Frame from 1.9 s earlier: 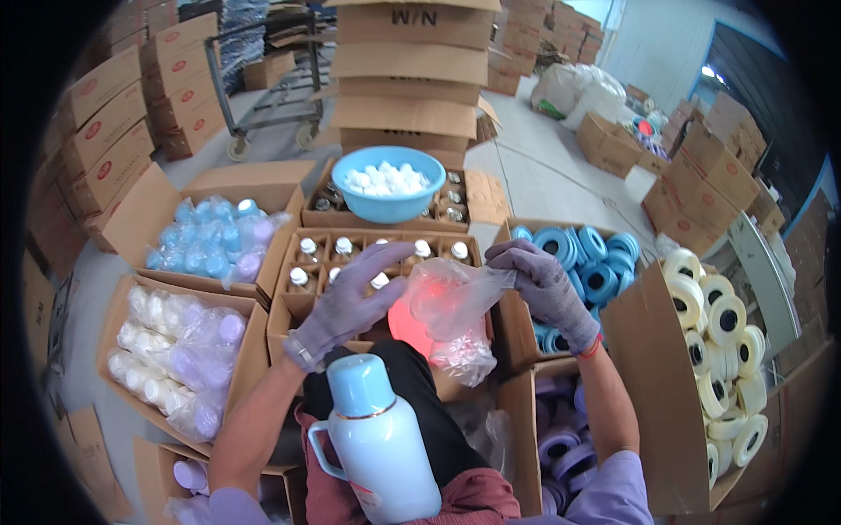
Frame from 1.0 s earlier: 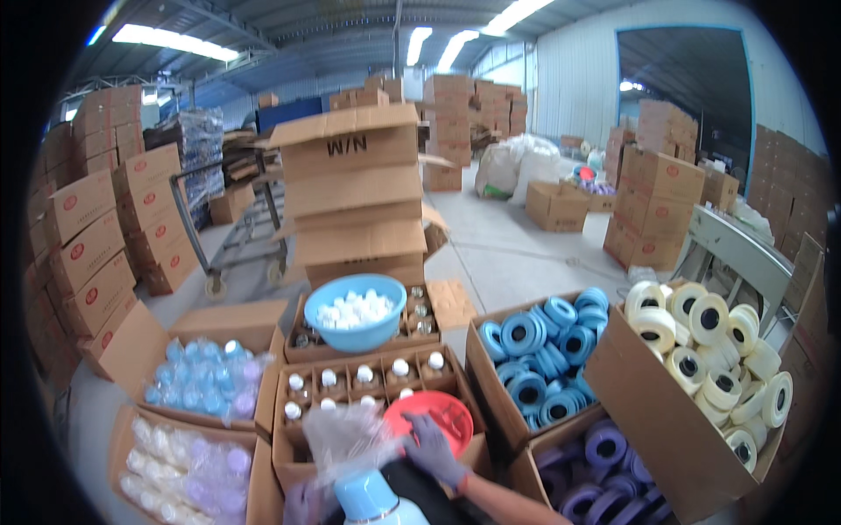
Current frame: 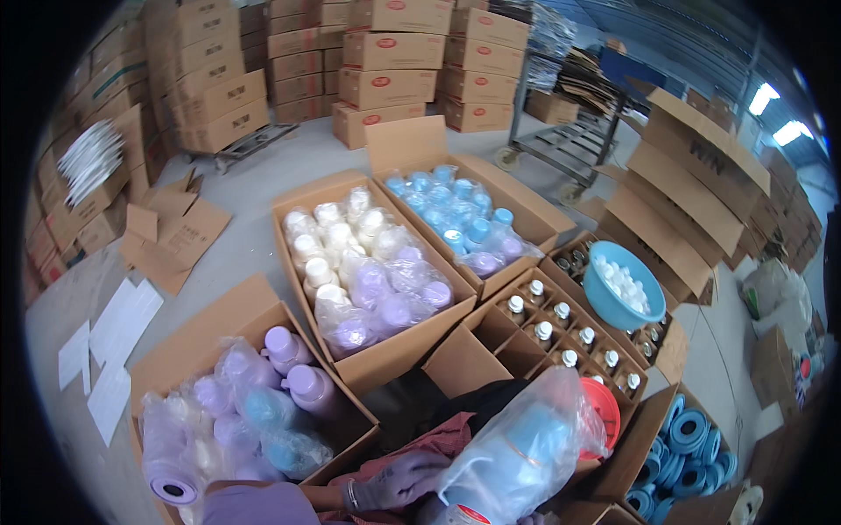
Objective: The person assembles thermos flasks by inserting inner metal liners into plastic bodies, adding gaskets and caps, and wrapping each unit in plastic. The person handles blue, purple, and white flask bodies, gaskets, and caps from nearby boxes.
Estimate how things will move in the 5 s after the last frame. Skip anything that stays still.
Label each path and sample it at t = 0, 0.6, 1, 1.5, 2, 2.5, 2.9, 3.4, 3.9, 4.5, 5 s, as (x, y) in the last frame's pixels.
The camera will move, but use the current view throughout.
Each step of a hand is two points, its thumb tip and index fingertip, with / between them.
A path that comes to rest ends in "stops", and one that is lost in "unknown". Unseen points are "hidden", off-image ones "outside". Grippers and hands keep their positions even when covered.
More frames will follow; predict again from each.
blue thermos flask with cap: (510, 466) (438, 463) (306, 416) (318, 415) (328, 419) (328, 419) hidden hidden hidden hidden hidden
clear plastic bag: (523, 446) (442, 460) (302, 414) (318, 419) (328, 418) (328, 418) hidden hidden hidden hidden hidden
purple thermos body: (317, 398) (317, 398) (317, 398) (317, 398) (296, 383) (545, 400) (484, 474) (502, 456) stops
purple cup cap: (304, 381) (304, 381) (304, 381) (304, 381) (279, 368) (398, 426) (553, 370) (592, 429) stops
silver flask liner with white stopper: (595, 379) (595, 379) (595, 379) (595, 379) (595, 379) (595, 379) (595, 379) (595, 379) (602, 370) (607, 339) (572, 386)
left hand: (432, 490)/(444, 476) (408, 453)/(419, 435) (272, 440)/(279, 435) (302, 418)/(305, 418) (279, 392)/(280, 347) (383, 395)/(412, 420) (552, 387)/(563, 335) (572, 402)/(581, 405) (552, 420)/(567, 411) (544, 299)/(567, 309) (554, 351)/(567, 313)
right hand: outside/(513, 523) outside (390, 446)/(379, 430) (345, 439)/(335, 409) (375, 439)/(376, 407) (626, 403)/(629, 375) (515, 499)/(524, 473) (587, 383)/(597, 381) (599, 370)/(610, 360) (628, 369)/(646, 357) (724, 317)/(725, 311)

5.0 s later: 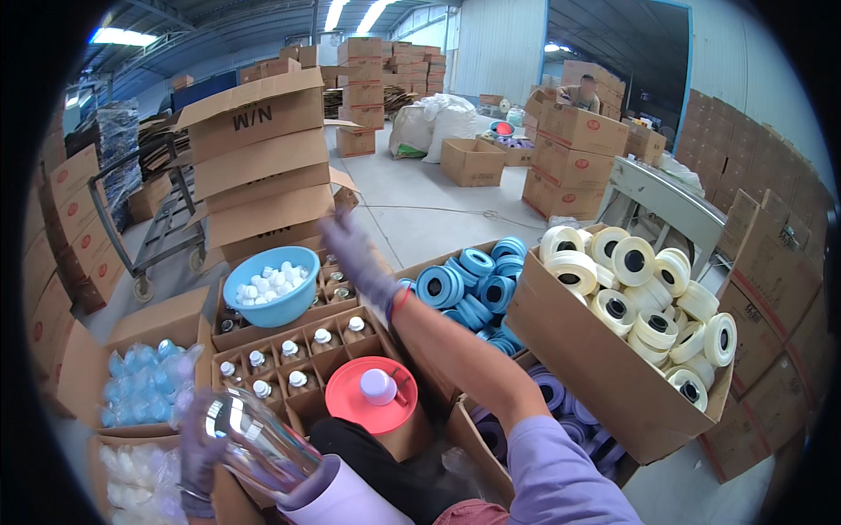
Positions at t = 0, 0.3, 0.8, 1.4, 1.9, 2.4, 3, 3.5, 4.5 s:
purple thermos body: (344, 504) (329, 517) outside (276, 524) (332, 512) (352, 515) (348, 521) (348, 521) outside
silver flask liner with white stopper: (260, 442) (261, 518) (292, 511) (294, 498) (303, 484) (318, 484) (326, 485) (326, 485) hidden
purple round base cap: hidden hidden hidden hidden hidden (529, 461) (273, 391) (257, 405) (310, 490)
left hand: (223, 440)/(212, 395) outside/(258, 488) outside/(251, 504) (261, 524)/(249, 504) (306, 493)/(302, 478) (318, 494)/(315, 483) (284, 418)/(274, 390) (286, 445)/(241, 403) (298, 500)/(291, 484)
right hand: (320, 224)/(325, 214) (402, 503)/(375, 469) outside/(252, 483) (283, 523)/(247, 470) outside (531, 460)/(529, 436) (327, 426)/(306, 366) (266, 422)/(256, 379) (321, 469)/(299, 460)

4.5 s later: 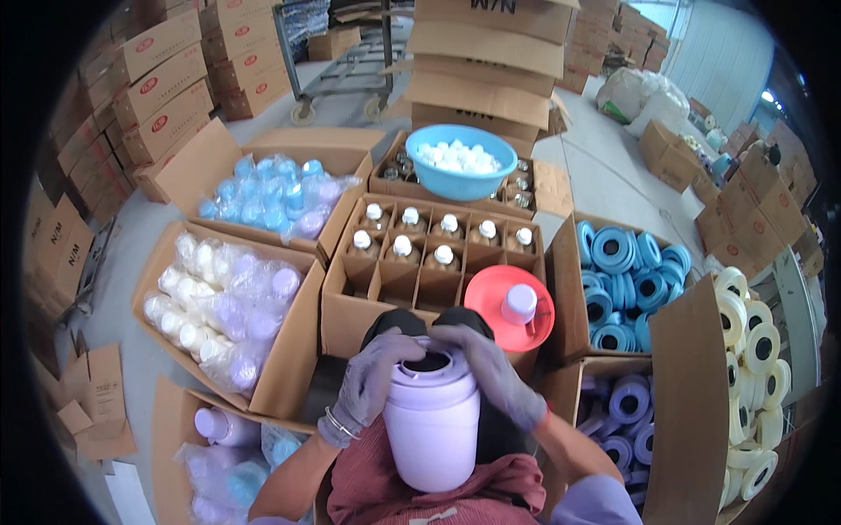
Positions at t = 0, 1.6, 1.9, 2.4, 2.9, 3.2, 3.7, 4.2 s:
purple thermos body: (432, 430) (473, 407) (479, 407) (481, 421) (487, 419) (463, 457) (454, 459) (444, 468)
purple round base cap: (430, 369) (547, 376) (549, 393) (548, 392) (548, 385) (491, 423) (479, 420) (472, 430)
left hand: (414, 374)/(415, 353) (422, 389)/(429, 373) (429, 385)/(440, 377) (424, 404)/(428, 383) (428, 414)/(433, 400) (432, 458)/(420, 400) (436, 485)/(404, 424) (430, 489)/(403, 427)
right hand: (456, 354)/(435, 334) (551, 343)/(531, 327) (558, 333)/(530, 327) (547, 354)/(517, 339) (543, 355)/(516, 339) (468, 401)/(456, 370) (463, 453)/(446, 391) (460, 467)/(435, 436)

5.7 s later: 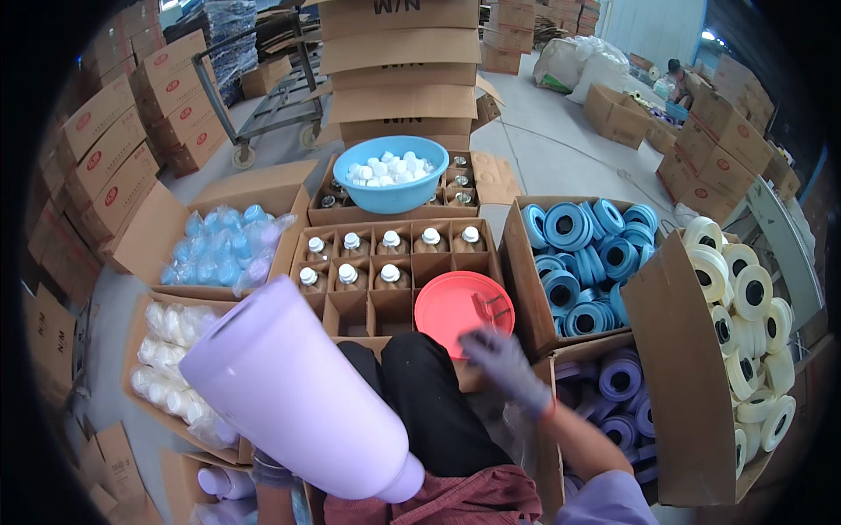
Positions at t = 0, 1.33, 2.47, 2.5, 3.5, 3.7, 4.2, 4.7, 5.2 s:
purple thermos body: (300, 391) (436, 465) (379, 443) (379, 443) (379, 443) (392, 458) (381, 482) (238, 349) (262, 190)
purple cup cap: (401, 478) hidden (349, 368) (349, 368) (349, 368) (370, 392) (347, 417) (179, 384) (223, 186)
purple round base cap: (236, 328) (444, 416) hidden hidden hidden hidden hidden (303, 311) hidden
red-handled pronged tool: (490, 311) (437, 381) (489, 304) stops
clear plastic bag: hidden hidden (508, 393) (502, 376) (378, 319) (432, 393) (407, 448) (239, 357) (254, 190)
left hand: (272, 419)/(274, 391) (396, 495)/(370, 453) (334, 333)/(341, 314) (343, 326)/(350, 308) (338, 367)/(343, 352) (365, 482)/(358, 451) (369, 463)/(352, 434) (238, 400)/(250, 381) (259, 210)/(259, 205)
right hand: (463, 346)/(459, 344) (425, 413)/(456, 388) (508, 362)/(510, 361) (501, 334)/(503, 338) (449, 331)/(444, 326) (465, 450)/(465, 441) (491, 500)/(487, 497) (308, 319)/(295, 302) (314, 322)/(303, 311)

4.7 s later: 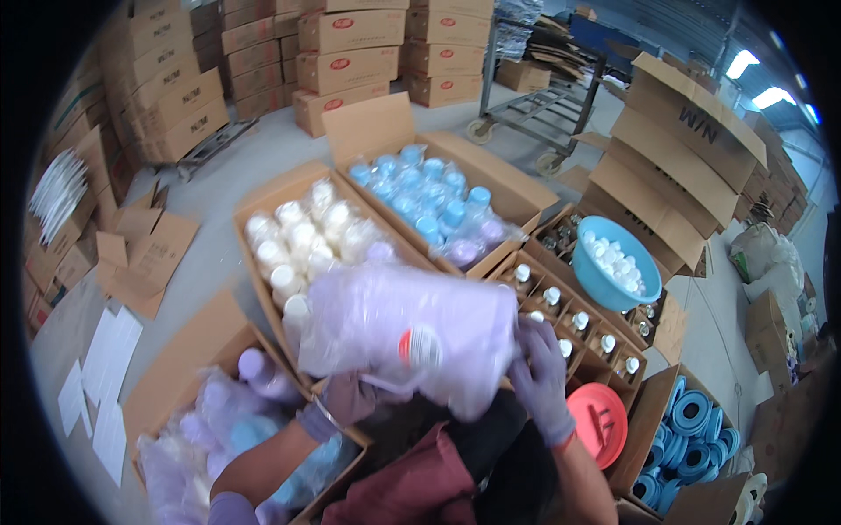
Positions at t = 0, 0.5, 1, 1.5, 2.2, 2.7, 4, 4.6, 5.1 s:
purple thermos body: (427, 335) (489, 184) (506, 219) stops
purple cup cap: (331, 315) (457, 152) (512, 212) stops
clear plastic bag: (407, 332) (481, 178) (510, 213) stops
blue thermos body: (432, 239) (432, 239) (432, 237) (505, 192) (608, 428) (496, 471) (478, 494) (466, 464) (486, 474)
blue cup cap: (427, 227) (427, 227) (431, 223) (484, 179) (532, 371) (624, 416) stops
silver flask liner with white stopper: (561, 350) (561, 350) (561, 350) (561, 350) (561, 350) (561, 350) (474, 425) (507, 475) (532, 469)
left hand: (360, 357)/(382, 348) (469, 198)/(471, 193) (428, 242)/(429, 220) (442, 229)/(444, 180) (469, 359)/(474, 336) (558, 378)/(555, 364) (463, 427)/(472, 377) (449, 468)/(465, 435) (461, 471)/(475, 441)
right hand: (510, 358)/(511, 337) (471, 340)/(467, 323) (463, 352)/(457, 331) (523, 300)/(526, 289) (658, 400)/(650, 383) (580, 379)/(578, 378) outside/(539, 512) outside/(568, 462) (529, 520)/(571, 451)

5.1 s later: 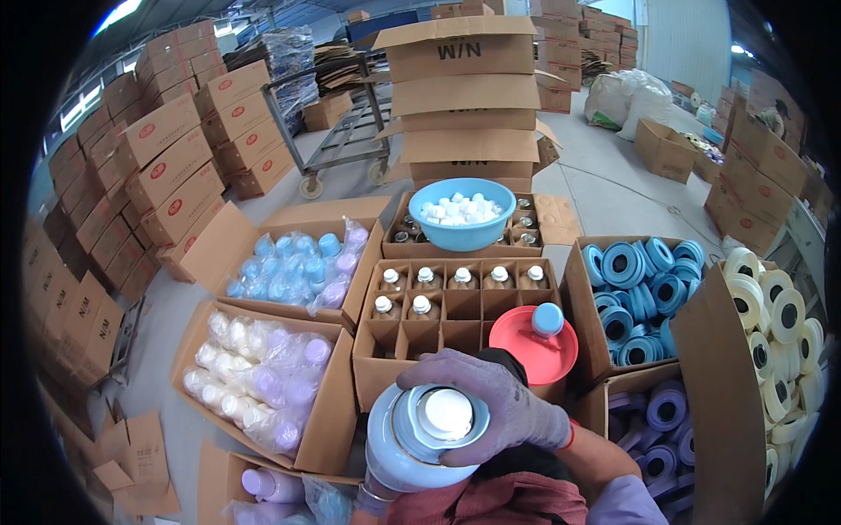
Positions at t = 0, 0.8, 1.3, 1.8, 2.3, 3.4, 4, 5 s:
blue thermos body: (414, 440) (452, 418) (430, 360) (434, 371) (470, 444) (463, 453) (463, 453) (480, 487)
silver flask liner with white stopper: (443, 415) (511, 391) (466, 336) (522, 381) (461, 416) (456, 412) hidden hidden
blue round base cap: hidden hidden hidden hidden (603, 302) (436, 296) (459, 397) (539, 453)
left hand: (429, 451)/(419, 422) (435, 436)/(429, 411) (451, 402)/(444, 383) (408, 385)/(405, 374) (467, 428)/(443, 419) (444, 338)/(432, 310) (435, 426)/(446, 380) (484, 429)/(492, 416)
right hand: (437, 456)/(406, 382) (505, 428)/(500, 349) (442, 355)/(444, 281) (479, 415)/(496, 326) (592, 319)/(594, 307) (468, 326)/(461, 300) (489, 339)/(473, 346) (538, 503)/(520, 469)

